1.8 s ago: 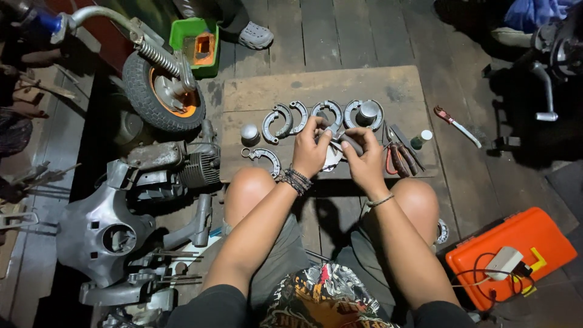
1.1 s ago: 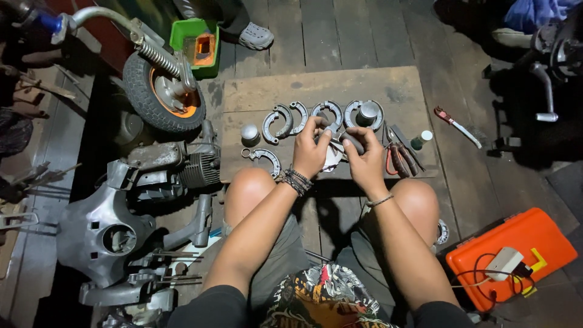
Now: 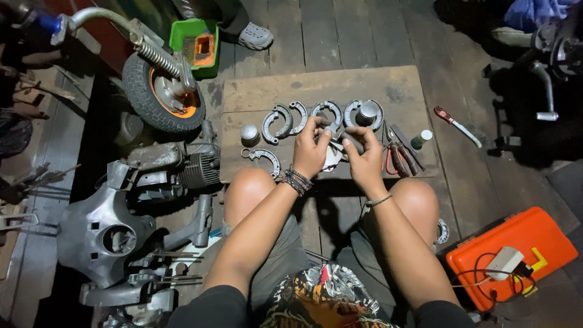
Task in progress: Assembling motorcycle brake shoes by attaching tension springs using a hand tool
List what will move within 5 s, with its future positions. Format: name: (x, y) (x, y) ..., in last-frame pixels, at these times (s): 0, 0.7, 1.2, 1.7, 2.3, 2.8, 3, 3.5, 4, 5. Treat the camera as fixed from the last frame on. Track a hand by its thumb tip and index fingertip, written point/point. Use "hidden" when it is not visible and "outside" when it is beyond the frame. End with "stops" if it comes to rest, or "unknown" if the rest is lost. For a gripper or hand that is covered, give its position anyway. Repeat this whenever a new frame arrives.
right hand: (347, 139)/(349, 128) (344, 139)/(348, 129) (345, 139)/(348, 128) (345, 139)/(347, 130) (346, 139)/(347, 129) (342, 139)/(344, 129) (347, 136)/(348, 128) (348, 135)/(349, 129) (342, 135)/(339, 137) (345, 134)/(342, 130)

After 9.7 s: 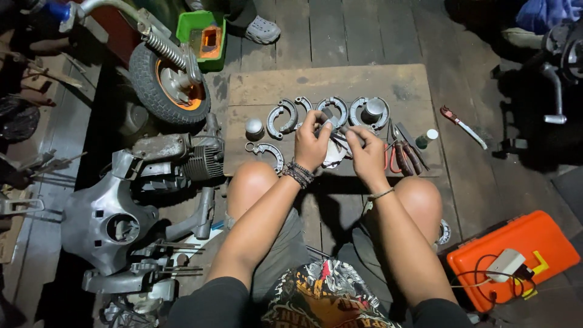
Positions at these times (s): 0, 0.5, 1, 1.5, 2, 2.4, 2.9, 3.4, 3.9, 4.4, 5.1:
curved grey metal brake shoe: (332, 123) (327, 121) (320, 137) (330, 131) (345, 133) (352, 146) (355, 157) (339, 157) (331, 142) stops
dark cylindrical hand tool: (355, 138) (359, 136) (364, 133) (368, 130) (384, 128) (390, 129) (376, 130) (367, 135) (382, 122) (364, 132) (360, 131)
left hand: (327, 124)/(325, 121) (321, 120)/(320, 119) (306, 106)/(307, 110) (308, 106)/(313, 101) (320, 114)/(328, 110) (326, 114)/(344, 119) (340, 128)/(347, 131) (346, 131)/(345, 123) (332, 119)/(331, 113) stops
right hand: (348, 132)/(346, 127) (356, 128)/(352, 126) (352, 132)/(359, 126) (356, 128)/(357, 132) (372, 122)/(371, 129) (379, 120)/(378, 126) (365, 123)/(364, 133) (352, 129)/(355, 135) (372, 124)/(382, 112) (357, 137)/(363, 124) (353, 134)/(356, 122)

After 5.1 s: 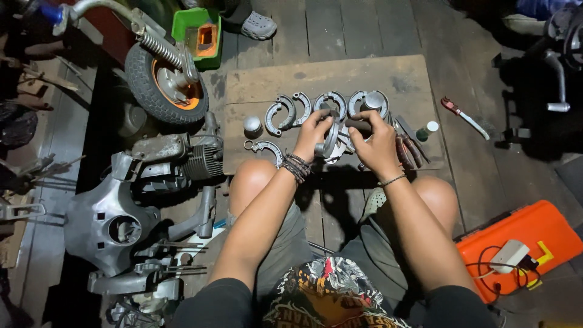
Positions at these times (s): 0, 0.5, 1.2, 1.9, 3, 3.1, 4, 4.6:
curved grey metal brake shoe: (331, 138) (332, 139) (331, 135) (328, 131) (337, 136) (337, 137) (340, 127) (338, 122)
dark cylindrical hand tool: (358, 125) (359, 123) (359, 123) (357, 123) (369, 120) (367, 122) (368, 119) (366, 124)
left hand: (330, 117)/(330, 110) (330, 120)/(330, 113) (328, 116)/(328, 110) (324, 113)/(327, 109) (333, 115)/(335, 113) (335, 117)/(337, 115) (340, 111)/(342, 104) (337, 103)/(339, 95)
right hand: (352, 129)/(354, 117) (354, 126)/(356, 116) (353, 129)/(356, 117) (350, 128)/(354, 116) (363, 124)/(365, 114) stops

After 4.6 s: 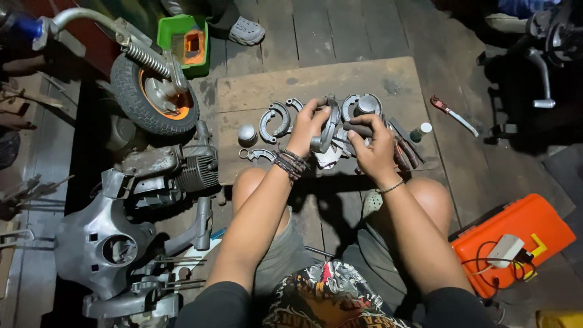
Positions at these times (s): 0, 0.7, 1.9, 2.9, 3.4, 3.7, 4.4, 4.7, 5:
dark cylindrical hand tool: (358, 129) (358, 124) (363, 118) stops
right hand: (351, 129)/(353, 118) (352, 125)/(353, 116) (353, 114)/(354, 105) (357, 114)/(362, 103) (357, 118)/(357, 114) (360, 115)/(361, 106) (360, 113)/(359, 107) stops

